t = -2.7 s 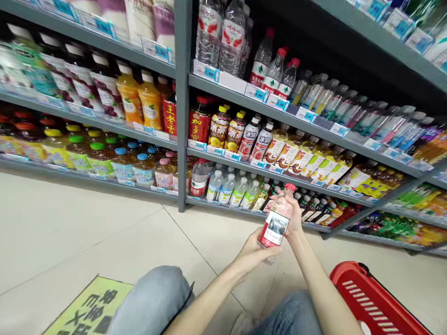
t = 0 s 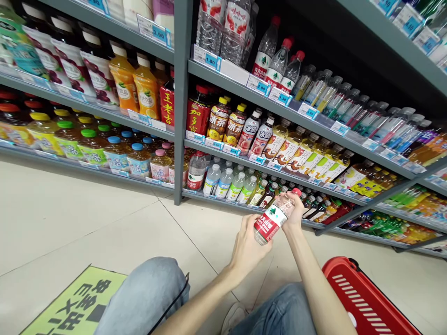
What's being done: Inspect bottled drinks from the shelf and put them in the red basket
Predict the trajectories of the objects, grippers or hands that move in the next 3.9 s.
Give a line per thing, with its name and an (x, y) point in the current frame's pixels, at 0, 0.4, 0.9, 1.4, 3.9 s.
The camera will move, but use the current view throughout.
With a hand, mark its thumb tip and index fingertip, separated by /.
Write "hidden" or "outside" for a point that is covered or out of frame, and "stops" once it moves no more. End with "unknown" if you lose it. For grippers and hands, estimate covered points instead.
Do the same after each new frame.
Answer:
left hand: (268, 240)/(263, 219) (266, 242)/(264, 216) (284, 250)/(273, 227) (280, 242)/(263, 219) (279, 250)/(270, 232)
right hand: (288, 194)/(287, 195) (295, 191)/(292, 193) (301, 191)/(296, 197) (300, 190)/(296, 196) (289, 191)/(287, 191)

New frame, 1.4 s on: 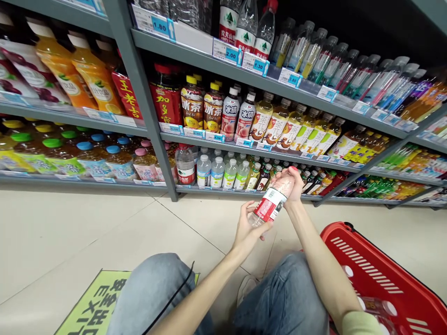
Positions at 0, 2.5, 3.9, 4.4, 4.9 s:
left hand: (272, 221)/(255, 202) (273, 229)/(263, 213) (271, 221)/(258, 210) (266, 215)/(265, 221) (261, 209)/(258, 216)
right hand: (289, 168)/(285, 174) (278, 170)/(276, 171) (277, 173)/(282, 175) (283, 168)/(281, 173) (283, 170)/(282, 174)

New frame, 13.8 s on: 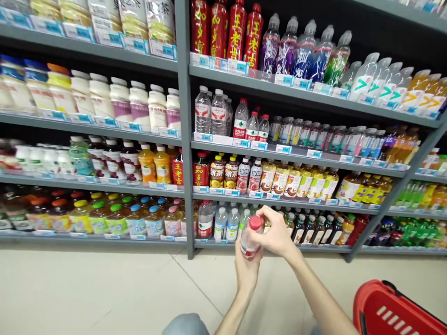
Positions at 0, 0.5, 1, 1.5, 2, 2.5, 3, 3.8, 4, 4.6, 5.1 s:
small red-capped water bottle: (251, 238) (281, 242) (279, 241) (276, 247) (275, 251) (275, 252) (278, 253) stops
left hand: (263, 249)/(248, 235) (286, 268)/(279, 262) (277, 258)/(278, 257) (284, 270)/(269, 253) (277, 261)/(282, 261) (288, 274)/(273, 257) (291, 281)/(271, 254) (292, 276)/(282, 265) (294, 281)/(282, 268) (291, 281)/(281, 269) (291, 282)/(282, 272)
right hand: (250, 233)/(257, 226) (283, 215)/(280, 221) (280, 217)/(278, 221) (272, 225)/(276, 222) (266, 233)/(269, 228) (265, 233)/(270, 230) (267, 235)/(273, 230) (266, 235)/(268, 232) (268, 235)/(268, 230) (268, 242)/(267, 231) (267, 242)/(268, 233)

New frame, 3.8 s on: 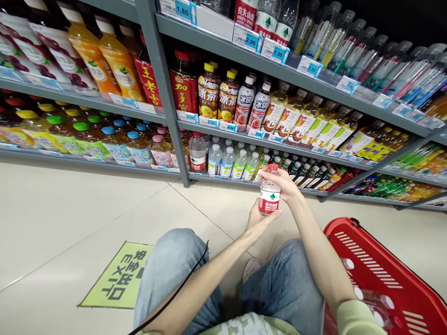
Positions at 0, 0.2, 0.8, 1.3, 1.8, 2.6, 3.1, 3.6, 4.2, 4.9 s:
left hand: (282, 210)/(272, 200) (283, 213)/(272, 203) (280, 213)/(271, 204) (279, 214)/(271, 206) (278, 213)/(271, 205) (278, 212)/(270, 205) (286, 217)/(273, 193) (282, 213)/(270, 190) (283, 212)/(273, 195) (279, 211)/(275, 200)
right hand: (263, 174)/(264, 171) (265, 173)/(265, 169) (264, 180)/(264, 170) (263, 180)/(264, 171) (262, 177)/(264, 171) (260, 175)/(263, 171) (275, 169)/(278, 165) (277, 168)/(281, 166) (288, 157)/(282, 165) (293, 153)/(284, 168)

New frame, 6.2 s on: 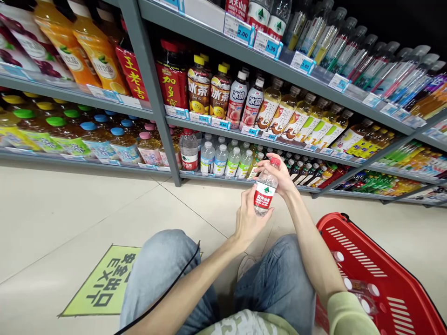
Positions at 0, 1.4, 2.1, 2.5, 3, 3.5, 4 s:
small red-capped water bottle: (265, 188) (265, 189) (265, 189) (260, 189) (264, 194) (262, 197) (261, 198)
left hand: (270, 208)/(257, 184) (272, 209)/(257, 186) (272, 208)/(258, 185) (266, 207)/(261, 199) (258, 204)/(271, 204) (254, 203)/(264, 204) (251, 206)/(259, 206)
right hand: (266, 165)/(269, 156) (262, 168)/(267, 157) (261, 168)/(266, 159) (258, 171)/(261, 159) (266, 162)/(264, 156) (266, 165)/(267, 172) (262, 166)/(264, 172)

